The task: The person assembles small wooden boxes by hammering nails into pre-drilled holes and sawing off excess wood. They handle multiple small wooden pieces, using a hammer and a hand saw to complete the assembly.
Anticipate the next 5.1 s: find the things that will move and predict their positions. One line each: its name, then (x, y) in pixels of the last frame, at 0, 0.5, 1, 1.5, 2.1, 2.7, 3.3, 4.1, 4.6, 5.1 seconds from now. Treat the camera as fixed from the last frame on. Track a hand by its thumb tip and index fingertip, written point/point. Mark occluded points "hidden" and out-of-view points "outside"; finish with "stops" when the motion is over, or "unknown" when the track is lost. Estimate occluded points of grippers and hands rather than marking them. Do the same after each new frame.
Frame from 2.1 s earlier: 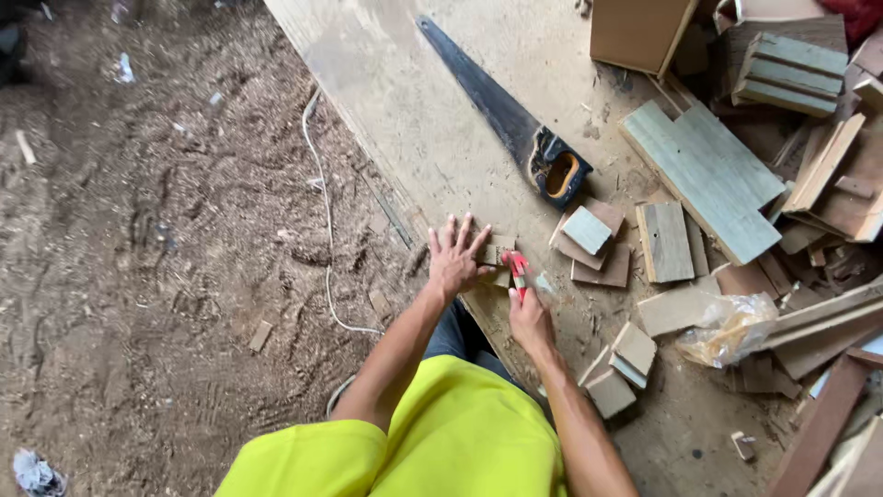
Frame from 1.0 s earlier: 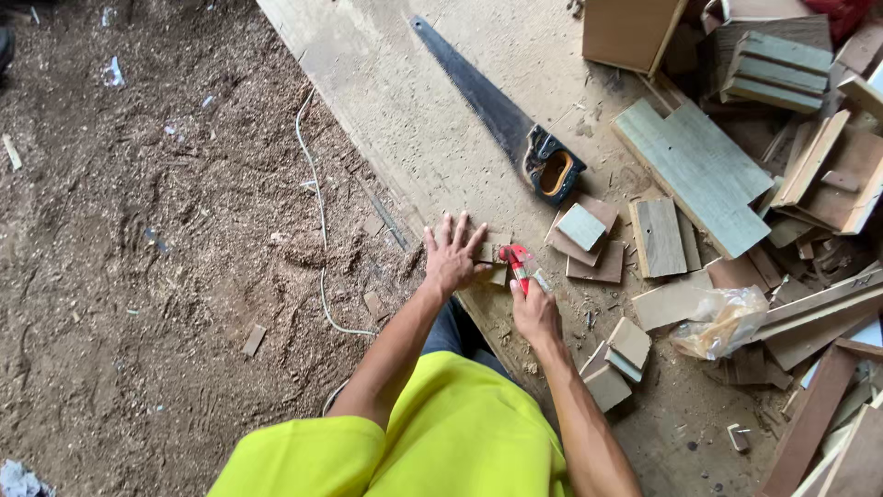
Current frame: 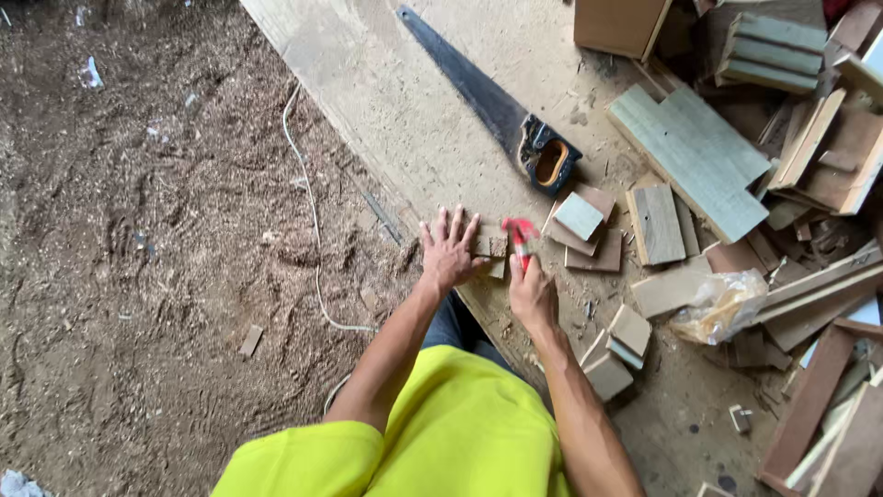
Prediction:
red claw hammer: (523, 261) (518, 276) (529, 265) (527, 275) (518, 286) (502, 294) (504, 296) (505, 295) (502, 288) (511, 288)
left hand: (487, 261)/(475, 213) (489, 262)/(477, 214) (483, 263)/(473, 215) (484, 264)/(474, 215) (492, 257)/(496, 214) (494, 260)/(507, 217) stops
right hand: (514, 261)/(517, 271) (508, 265)/(516, 272) (519, 266)/(524, 271) (516, 277)/(518, 286) (508, 285)/(512, 294) (499, 289)/(497, 299) (500, 292)/(510, 295) (501, 285)/(503, 292) (496, 276)/(498, 289) (506, 277)/(503, 292)

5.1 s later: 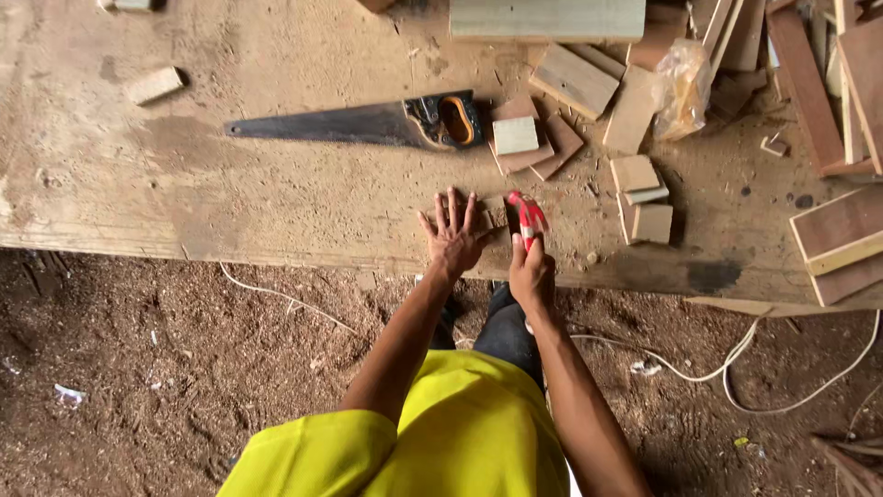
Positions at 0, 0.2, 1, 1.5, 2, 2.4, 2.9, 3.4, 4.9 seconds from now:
red claw hammer: (528, 242) (528, 244) (522, 233) (528, 231) (516, 250) (519, 247) (514, 254) (523, 257) (544, 256)
left hand: (495, 236)/(472, 194) (496, 235)/(472, 195) (496, 238)/(474, 198) (496, 234)/(475, 193) (498, 238)/(475, 196) (498, 235)/(473, 194) (499, 238)/(474, 198) (491, 270)/(470, 200) (500, 243)/(476, 196)
right hand: (517, 239)/(525, 250) (516, 243)/(521, 251) (516, 229)/(523, 228) (514, 233)/(520, 239) (509, 242)/(517, 247) (508, 245)/(516, 251) (510, 257)/(516, 259) (514, 255)/(514, 261) (534, 253)/(535, 268)

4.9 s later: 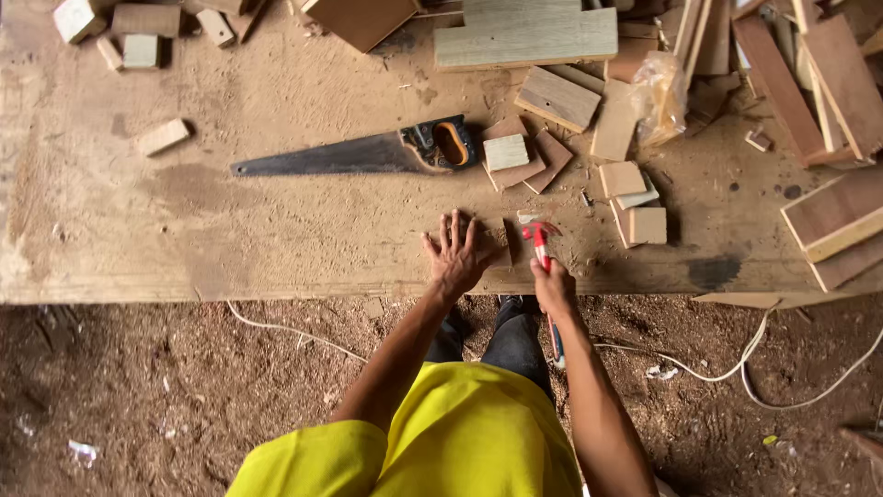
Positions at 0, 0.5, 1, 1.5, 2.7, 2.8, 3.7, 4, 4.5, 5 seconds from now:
red claw hammer: (545, 265) (645, 283) (704, 258) (702, 214) (703, 187) stops
small nailed wooden panel assembly: (484, 244) (572, 244) (625, 216) (630, 230) (620, 245) (625, 243) (581, 256) (596, 213) (600, 201) (600, 201)
left hand: (501, 257)/(473, 214) (571, 258)/(559, 227) (609, 229)/(597, 216) (625, 232)/(618, 208) (613, 241)/(627, 232) (611, 239)/(630, 232) (609, 193)/(613, 175) (592, 222)/(597, 223) (672, 252)/(716, 196) (726, 235)/(754, 195)
right hand: (535, 264)/(537, 278) (604, 277)/(606, 283) (641, 269)/(634, 264) (646, 240)/(659, 217) (619, 253)/(618, 253) (624, 254)/(644, 242) (612, 256)/(608, 256) (620, 234)/(617, 235) (650, 198)/(671, 169) (789, 202)/(762, 165)

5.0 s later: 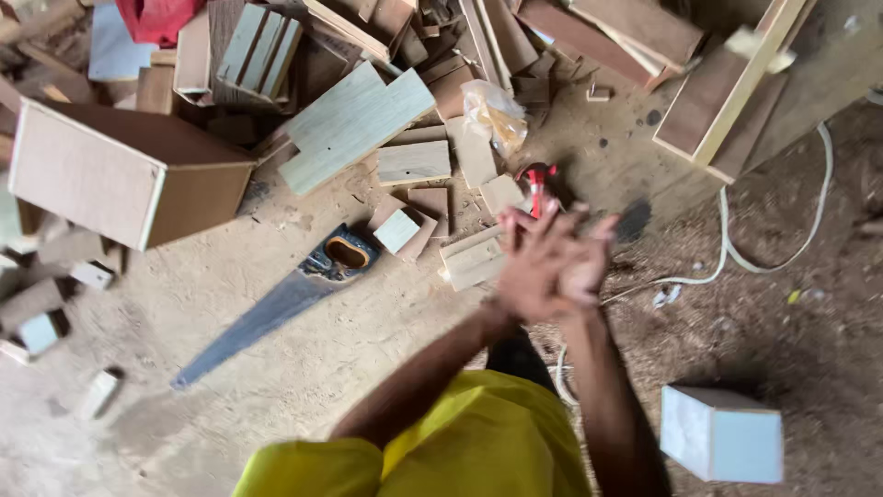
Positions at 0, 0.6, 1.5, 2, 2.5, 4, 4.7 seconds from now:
small nailed wooden panel assembly: (473, 258) (473, 258) (473, 258) (473, 258) (473, 258) (473, 258) (456, 270)
left hand: (572, 262)/(577, 212) (499, 182)/(492, 148) (517, 156)/(507, 111) (496, 138)/(494, 114) (457, 146)/(491, 138) (464, 233)/(475, 213) (432, 345)/(429, 344)
right hand: (598, 217)/(571, 179) (546, 244)/(528, 182) (563, 207)/(534, 171) (501, 229)/(514, 191) (501, 288)/(518, 223) (440, 231)/(423, 188) (485, 291)/(441, 243)

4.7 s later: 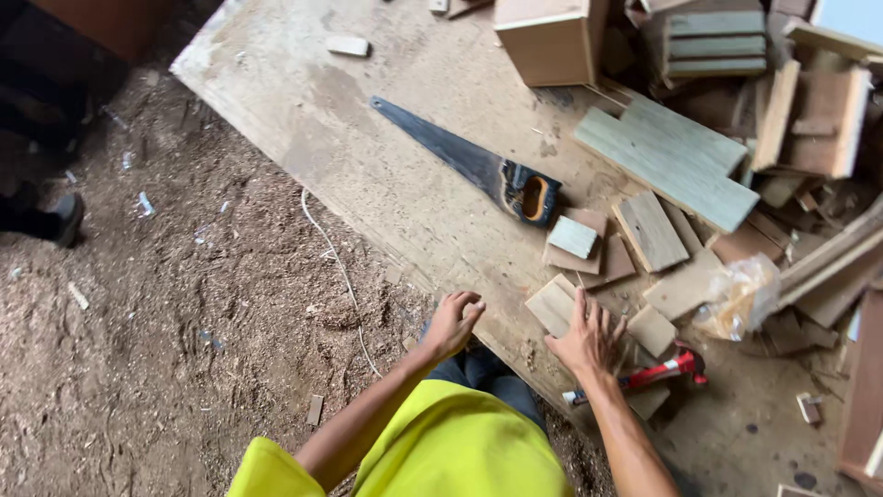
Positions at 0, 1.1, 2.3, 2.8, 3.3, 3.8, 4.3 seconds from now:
hand saw with black and orange handle: (469, 160) (467, 154) (394, 270) (359, 292) (392, 323) (358, 282) (426, 317)
small nailed wooden panel assembly: (559, 306) (444, 257) (423, 293) (412, 293) (411, 293) (410, 296) (405, 296)
left hand: (484, 306)/(481, 302) (437, 264)/(425, 260) (420, 294)/(400, 296) (410, 294)/(389, 301) (407, 294)/(387, 301) stops
right hand: (545, 341)/(580, 283) (545, 213)/(565, 193) (463, 318)/(475, 326) (435, 329)/(446, 341) (478, 359)/(492, 367) (405, 305)/(419, 310) (503, 348)/(507, 337)

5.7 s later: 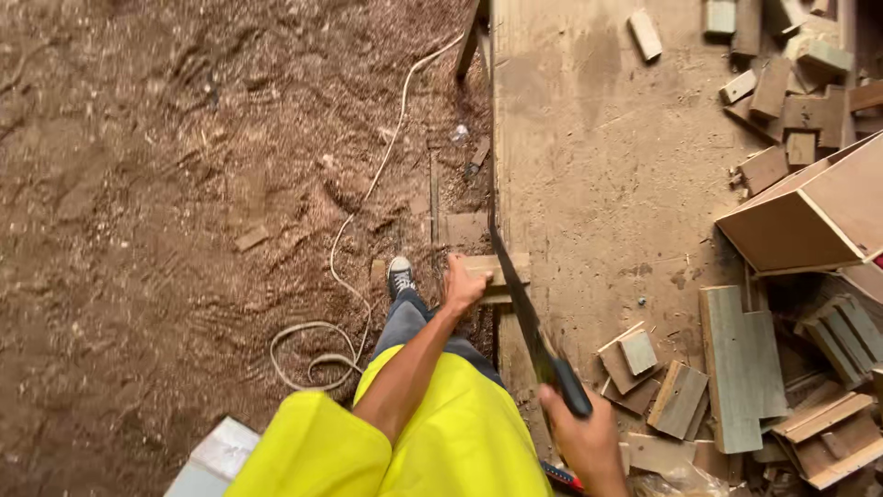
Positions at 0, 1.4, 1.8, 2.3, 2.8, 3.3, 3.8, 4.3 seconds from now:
hand saw with black and orange handle: (534, 335) (538, 329) (506, 266) (498, 239) (509, 259) (556, 343) (545, 318) (504, 257)
right hand: (546, 388)/(548, 401) (557, 357)/(558, 368) (524, 289)/(525, 302) (504, 258)/(508, 265) (524, 291)/(526, 297) (574, 377)/(575, 380) (565, 360)/(570, 377) (520, 291)/(520, 306)

